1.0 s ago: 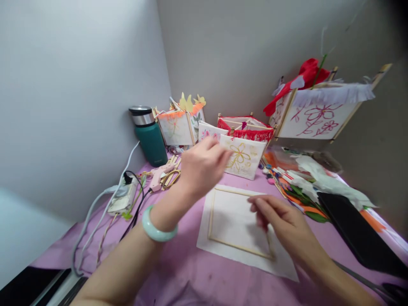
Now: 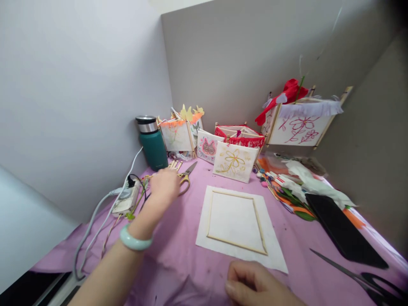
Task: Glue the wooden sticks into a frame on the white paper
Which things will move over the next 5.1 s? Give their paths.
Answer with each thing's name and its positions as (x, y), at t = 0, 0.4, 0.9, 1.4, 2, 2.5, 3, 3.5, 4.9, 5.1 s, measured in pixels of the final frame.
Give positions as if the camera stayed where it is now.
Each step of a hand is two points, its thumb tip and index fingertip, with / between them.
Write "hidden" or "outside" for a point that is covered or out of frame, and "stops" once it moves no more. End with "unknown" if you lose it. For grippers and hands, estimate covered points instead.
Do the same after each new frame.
pink hot glue gun: (165, 174) (166, 170) (187, 164) (265, 213) (243, 190) (236, 195) (236, 196) (243, 194) stops
thin wooden stick: (210, 213) (210, 213) (210, 213) (210, 213) (210, 213) (210, 213) (202, 211) (205, 199) stops
left hand: (182, 178)/(178, 181) (162, 176)/(158, 173) (184, 185)/(193, 177) (250, 226)/(263, 222) (215, 197)/(212, 201) (214, 197)/(211, 201) (207, 193)/(206, 196) (216, 191)/(212, 192) (216, 191)/(216, 191) (215, 191)/(216, 192)
right hand: (222, 284)/(236, 296) (227, 284)/(235, 290) (227, 232)/(222, 240) (249, 226)/(233, 210) (235, 185)/(229, 193) (229, 188)/(225, 201) (229, 191)/(225, 202) (236, 190)/(229, 199) (236, 192)/(232, 203) (237, 191)/(232, 203)

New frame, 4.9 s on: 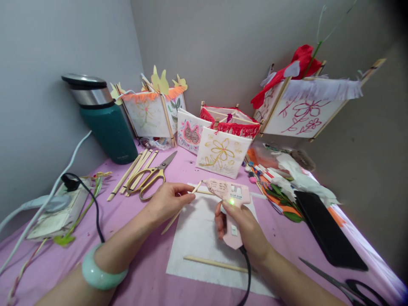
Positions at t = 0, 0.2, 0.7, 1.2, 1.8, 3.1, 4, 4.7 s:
pink hot glue gun: (231, 201) (232, 201) (231, 201) (231, 202) (231, 202) (230, 204) (216, 226) (216, 228)
thin wooden stick: (182, 207) (182, 207) (181, 204) (185, 196) (183, 190) (180, 205) (170, 189) (168, 188)
left hand: (196, 195)/(196, 193) (195, 195)/(196, 193) (193, 195)/(193, 190) (190, 193)/(190, 188) (190, 190)/(193, 186) (196, 188)/(196, 196) (176, 175)/(179, 174) (173, 174)/(176, 172)
right hand: (222, 201)/(216, 214) (224, 200)/(217, 214) (223, 201)/(217, 215) (222, 202)/(216, 216) (223, 201)/(217, 215) (220, 203)/(216, 219) (205, 238)/(210, 261) (205, 238)/(210, 262)

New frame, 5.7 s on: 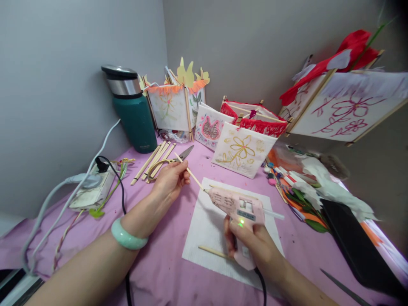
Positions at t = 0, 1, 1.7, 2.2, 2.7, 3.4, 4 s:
pink hot glue gun: (241, 216) (242, 215) (243, 220) (241, 220) (235, 211) (163, 156) (174, 160)
thin wooden stick: (191, 173) (189, 170) (194, 172) (191, 171) (180, 158) (169, 200) (206, 209)
left hand: (190, 162)/(186, 167) (189, 161)/(185, 165) (195, 165)/(196, 164) (190, 162)/(193, 160) (179, 150)/(180, 147) (176, 184)/(179, 180) (216, 196)/(210, 196)
right hand: (228, 221)/(230, 245) (229, 219)/(230, 243) (230, 227)/(233, 254) (229, 228)/(231, 255) (224, 216)/(217, 231) (166, 149)/(172, 163) (224, 194)/(220, 197)

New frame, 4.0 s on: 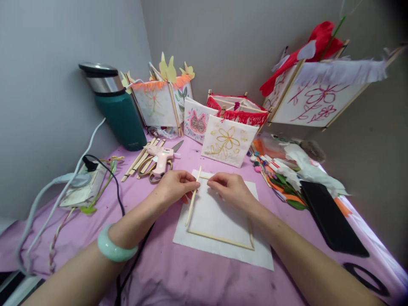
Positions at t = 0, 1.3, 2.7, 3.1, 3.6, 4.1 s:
thin wooden stick: (194, 197) (193, 204) stops
left hand: (203, 185)/(197, 185) (198, 190)/(195, 191) (194, 190)/(193, 191) (196, 191)/(196, 190) stops
right hand: (211, 183)/(208, 186) (191, 200)/(199, 212) (193, 201)/(195, 210) (204, 187)/(206, 195) (212, 179)/(210, 178) (215, 177)/(211, 178)

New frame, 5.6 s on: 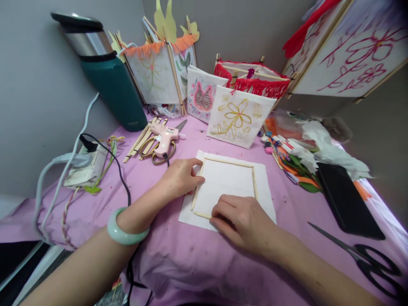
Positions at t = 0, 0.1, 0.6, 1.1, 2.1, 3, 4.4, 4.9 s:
left hand: (203, 179)/(205, 167) (203, 179)/(204, 167) (202, 179)/(204, 168) (202, 180)/(204, 168) (201, 180)/(203, 167) (202, 180)/(204, 168) (192, 180)/(194, 175) (186, 213)/(191, 208)
right hand: (215, 217)/(217, 221) (214, 218)/(217, 221) (212, 216)/(216, 219) (212, 214)/(216, 218) (216, 208)/(213, 215) (212, 213)/(216, 221) (215, 217)/(217, 219) (215, 217)/(215, 221)

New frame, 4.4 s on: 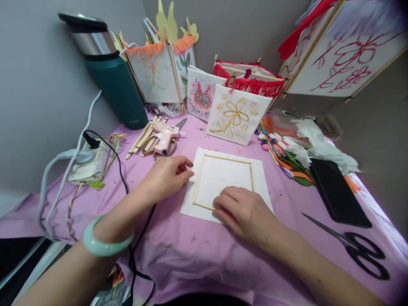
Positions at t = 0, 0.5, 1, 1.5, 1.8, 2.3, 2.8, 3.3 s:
thin wooden stick: (207, 207) (206, 208) (205, 207) (219, 211) stops
thin wooden stick: (252, 178) (252, 178) (252, 178) (257, 189) (255, 180) (255, 180) (255, 180) (255, 191)
left hand: (193, 175)/(195, 170) (188, 206)/(192, 201) (189, 205)/(194, 202) (195, 208)/(195, 200) (190, 215)/(191, 210) (183, 211)/(189, 211) (188, 215)/(186, 218) (229, 214)/(236, 210)
right hand: (215, 208)/(218, 210) (215, 208)/(215, 213) (215, 208)/(217, 212) (260, 190)/(257, 193) (251, 215)/(250, 218) (248, 218)/(246, 222) (251, 214)/(249, 217) (257, 197)/(263, 205)

